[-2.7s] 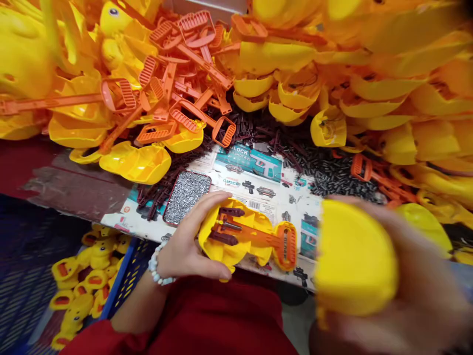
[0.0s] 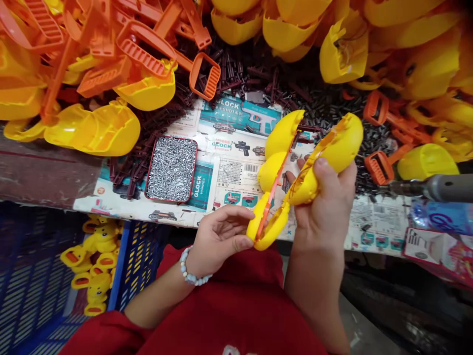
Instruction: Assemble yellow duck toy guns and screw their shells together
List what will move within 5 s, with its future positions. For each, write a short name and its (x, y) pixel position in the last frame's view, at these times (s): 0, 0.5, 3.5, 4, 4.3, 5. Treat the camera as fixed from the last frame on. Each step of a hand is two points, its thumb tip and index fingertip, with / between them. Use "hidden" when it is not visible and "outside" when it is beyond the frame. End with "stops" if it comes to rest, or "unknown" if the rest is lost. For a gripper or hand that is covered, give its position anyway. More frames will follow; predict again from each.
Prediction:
yellow duck shell half with orange trigger: (276, 166) (274, 161) (217, 245) (229, 190) (229, 194) (223, 197)
yellow duck shell half with eye: (321, 166) (314, 163) (289, 279) (235, 208) (238, 212) (233, 214)
left hand: (255, 245)/(249, 219) (258, 250)/(254, 222) (194, 223)/(212, 188) (223, 211)/(215, 176) (209, 207)/(216, 174) (210, 236)/(214, 178)
right hand: (315, 162)/(332, 149) (308, 156)/(333, 142) (340, 162)/(308, 192) (214, 247)/(224, 187) (220, 236)/(236, 187) (214, 233)/(225, 190)

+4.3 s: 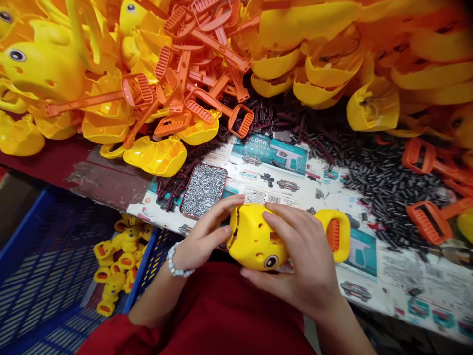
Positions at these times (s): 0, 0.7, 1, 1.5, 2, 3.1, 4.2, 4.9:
yellow duck shell half with orange trigger: (255, 222) (249, 223) (250, 226) (263, 223) (266, 217) (268, 224) (263, 225) (287, 267)
yellow duck shell half with eye: (262, 241) (256, 240) (257, 242) (263, 249) (267, 241) (267, 245) (258, 243) (262, 274)
left hand: (236, 230)/(245, 202) (231, 257)/(243, 205) (236, 257)/(246, 206) (263, 277)/(242, 196) (276, 278)/(249, 195) (277, 277)/(261, 211) (244, 279)/(247, 214) (252, 258)/(265, 220)
right hand: (244, 259)/(263, 218) (239, 255)/(252, 218) (240, 255)/(252, 221) (281, 237)/(279, 216) (288, 240)/(275, 208) (298, 233)/(285, 220) (302, 231)/(287, 191) (303, 261)/(295, 213)

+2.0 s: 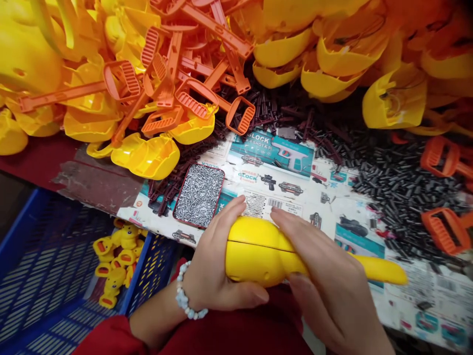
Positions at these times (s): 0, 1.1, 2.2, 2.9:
yellow duck shell half with orange trigger: (265, 233) (266, 239) (261, 245) (287, 299)
yellow duck shell half with eye: (265, 262) (265, 265) (254, 266) (258, 306)
left hand: (274, 311)/(246, 205) (276, 302)/(259, 225) (238, 303)/(244, 223) (247, 286)/(264, 231)
right hand: (290, 263)/(275, 221) (301, 252)/(287, 236) (309, 271)/(291, 212) (308, 299)/(299, 237)

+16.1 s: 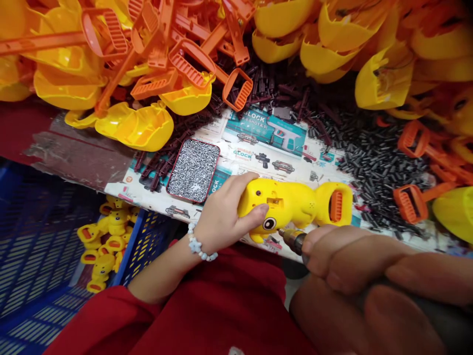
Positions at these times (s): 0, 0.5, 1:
yellow duck shell half with orange trigger: (285, 215) (280, 217) (238, 266)
yellow duck shell half with eye: (285, 204) (281, 205) (252, 253)
left hand: (264, 206)/(258, 177) (259, 192)/(255, 171) (263, 200)/(252, 207)

